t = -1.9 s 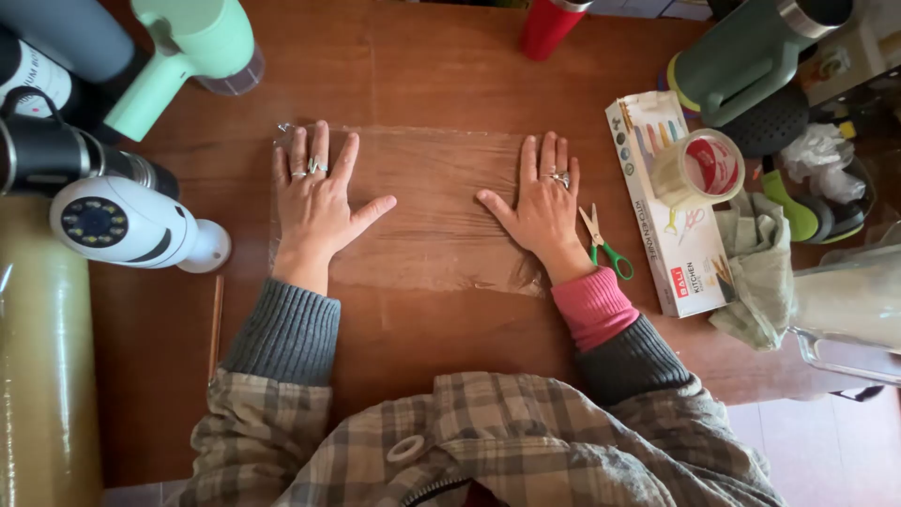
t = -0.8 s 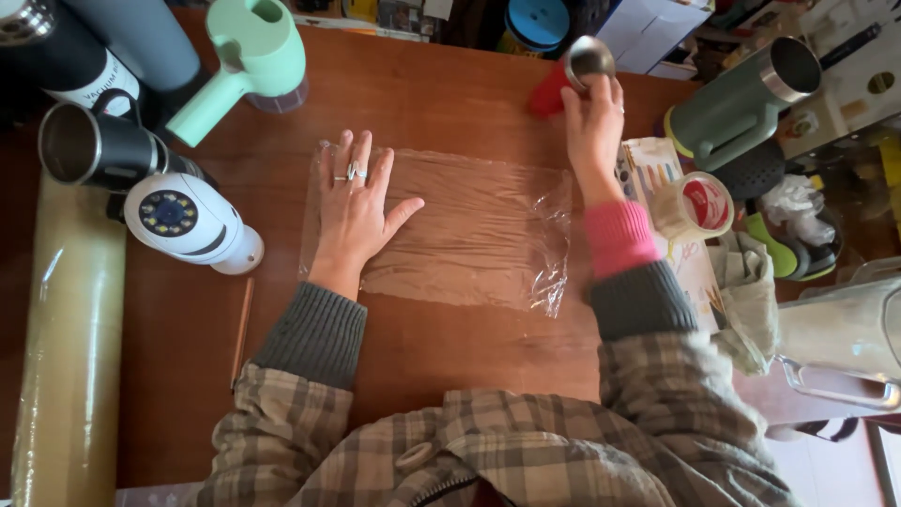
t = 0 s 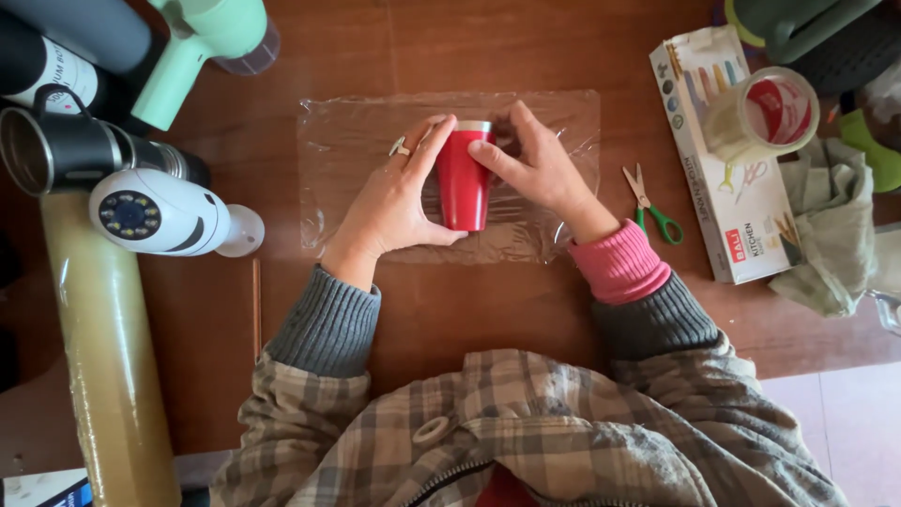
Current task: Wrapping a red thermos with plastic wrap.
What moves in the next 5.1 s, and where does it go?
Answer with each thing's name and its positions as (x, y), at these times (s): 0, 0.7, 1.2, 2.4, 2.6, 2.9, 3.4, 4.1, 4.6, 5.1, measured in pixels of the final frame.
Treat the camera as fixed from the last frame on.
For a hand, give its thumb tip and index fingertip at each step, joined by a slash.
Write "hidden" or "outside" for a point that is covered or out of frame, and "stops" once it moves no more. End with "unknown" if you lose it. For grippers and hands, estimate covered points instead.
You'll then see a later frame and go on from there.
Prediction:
red thermos cup with steel rim: (465, 176) (466, 176) (465, 176) (461, 177) (455, 176) (447, 172) (447, 183) (464, 174) stops
left hand: (461, 245)/(452, 122) (469, 232)/(470, 150) (463, 233)/(470, 152) (455, 244)/(472, 156) (446, 238)/(462, 155) (439, 235)/(452, 148) (446, 223)/(440, 144) (447, 208)/(422, 163) (429, 210)/(431, 163) (434, 205)/(431, 202)
right hand: (475, 146)/(493, 128) (492, 265)/(507, 254) (484, 256)/(490, 266) (464, 240)/(475, 239) (464, 239)/(473, 237) (463, 239)/(474, 240) (481, 262)/(505, 262) (491, 202)/(489, 159) (476, 257)/(478, 233) (471, 233)/(483, 231)

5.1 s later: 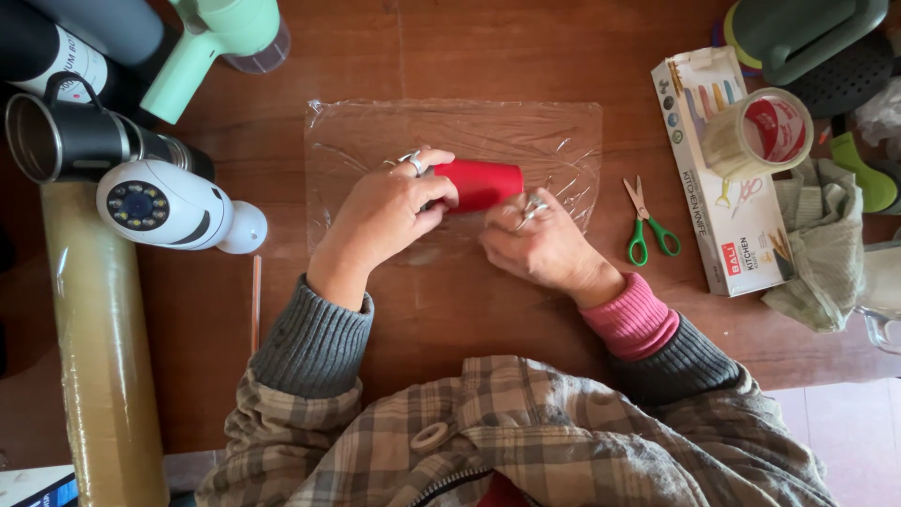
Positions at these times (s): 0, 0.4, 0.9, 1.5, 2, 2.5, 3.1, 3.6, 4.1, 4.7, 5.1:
left hand: (442, 212)/(438, 209) (466, 242)/(443, 212) (456, 210)/(442, 206) (447, 200)/(435, 208) (445, 200)/(435, 207) (446, 203)/(438, 206) (441, 219)/(436, 219) stops
right hand: (478, 241)/(489, 239) (486, 216)/(490, 206) (511, 200)/(510, 187) (493, 231)/(528, 232) (516, 220)/(531, 222) (533, 224)/(548, 227) (529, 219)/(543, 214) (489, 213)/(499, 181) (503, 200)/(510, 191) (539, 192)/(540, 182) (519, 313)/(491, 294)

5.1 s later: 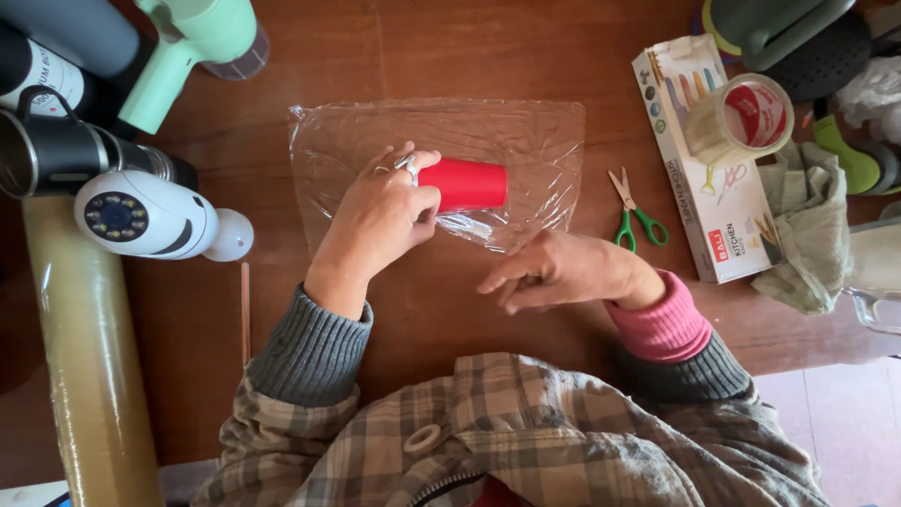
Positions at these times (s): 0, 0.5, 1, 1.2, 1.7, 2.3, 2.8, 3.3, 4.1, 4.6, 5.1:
left hand: (432, 214)/(425, 215) (431, 218)/(424, 215) (431, 220)/(422, 216) (432, 218)/(418, 218) (432, 216)/(418, 218) (428, 217)/(419, 216) (427, 216)/(422, 213) (430, 214)/(417, 215) (428, 215)/(412, 215) (400, 233)/(375, 213) (383, 222)/(373, 230)
right hand: (510, 308)/(482, 290) (483, 274)/(518, 239) (507, 234)/(521, 225) (520, 220)/(524, 212) (521, 192)/(523, 185) (507, 173)/(520, 173) (501, 165)/(506, 161) (499, 160)/(504, 153) (468, 216)/(465, 165) (463, 213)/(463, 159) (467, 211)/(463, 158)

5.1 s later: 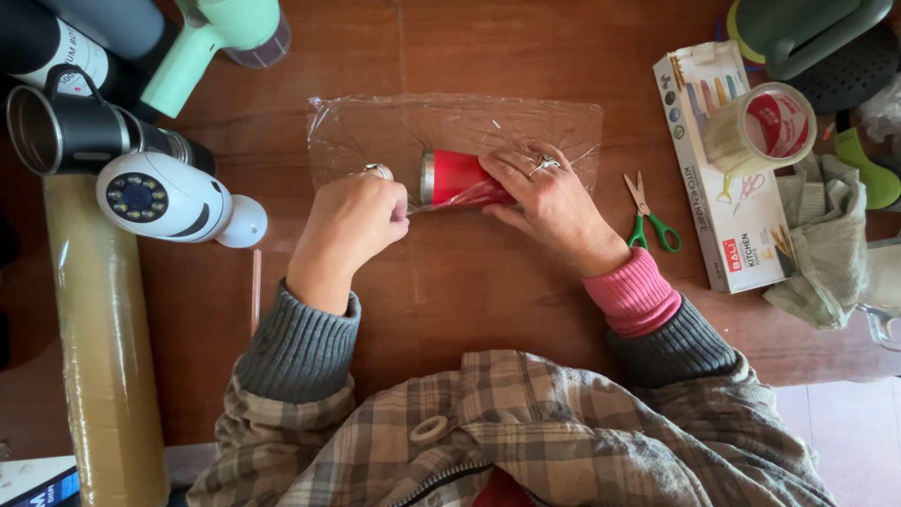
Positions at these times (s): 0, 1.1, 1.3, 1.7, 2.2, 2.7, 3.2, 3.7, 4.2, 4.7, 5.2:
left hand: (396, 217)/(387, 224) (393, 220)/(385, 227) (392, 222)/(385, 229) (391, 225)/(384, 232) (394, 235)/(383, 241) (410, 214)/(394, 213) (416, 210)/(403, 206) (412, 212)/(393, 202) (412, 207)/(438, 167) (416, 200)/(400, 204) (416, 199)/(403, 199)
right hand: (481, 210)/(481, 156) (457, 205)/(460, 148) (451, 221)/(457, 150) (447, 223)/(472, 151) (455, 203)/(469, 136) (457, 199)/(454, 151) (519, 194)/(519, 152) (556, 183)/(553, 174) (554, 170)/(554, 162) (551, 161)/(544, 164) (472, 192)/(476, 142)

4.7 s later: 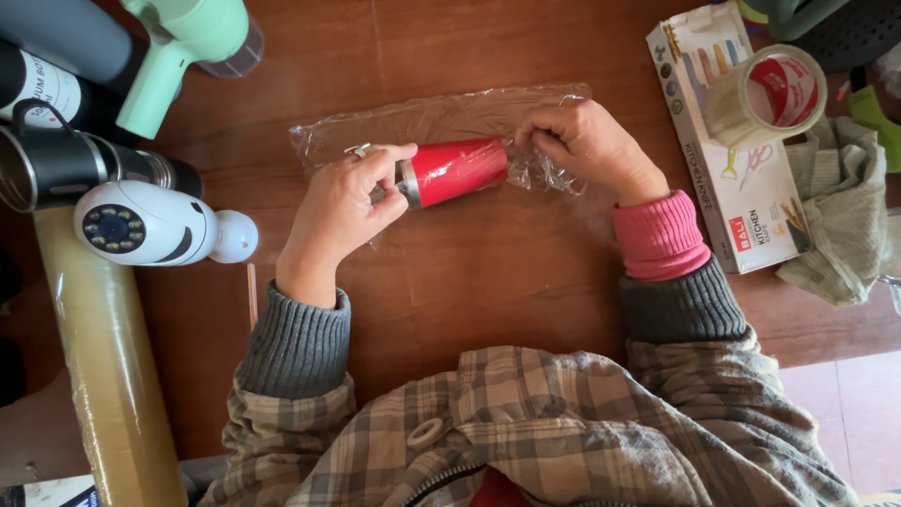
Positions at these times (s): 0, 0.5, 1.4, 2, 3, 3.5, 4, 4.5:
red thermos cup with steel rim: (453, 172) (447, 172) (444, 179) (443, 178) (452, 178) (461, 183) stops
left hand: (396, 194)/(379, 199) (396, 192)/(382, 194) (381, 204)/(378, 198) (365, 170)/(361, 156) (464, 208)/(432, 174) (461, 220)/(433, 185) stops
right hand: (535, 141)/(527, 145) (451, 182)/(451, 129) (436, 159)/(450, 155) (435, 151)/(450, 150) (446, 142)/(452, 128) (527, 167)/(537, 117) (548, 162)/(555, 162) (542, 135)/(563, 138)

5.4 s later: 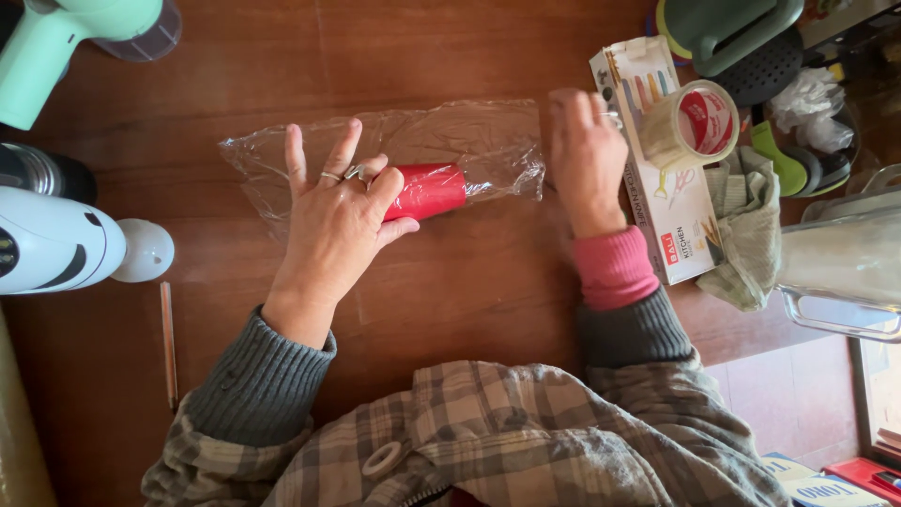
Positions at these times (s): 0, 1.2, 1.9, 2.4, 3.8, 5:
clear plastic wrap sheet: (394, 163) (394, 163) (392, 171) (397, 172) (387, 188) (389, 190)
right hand: (560, 117)/(559, 98) (517, 151)/(535, 87) (425, 133)/(417, 106) (429, 131)/(415, 97) (431, 187)/(437, 184) (430, 232)/(418, 149)

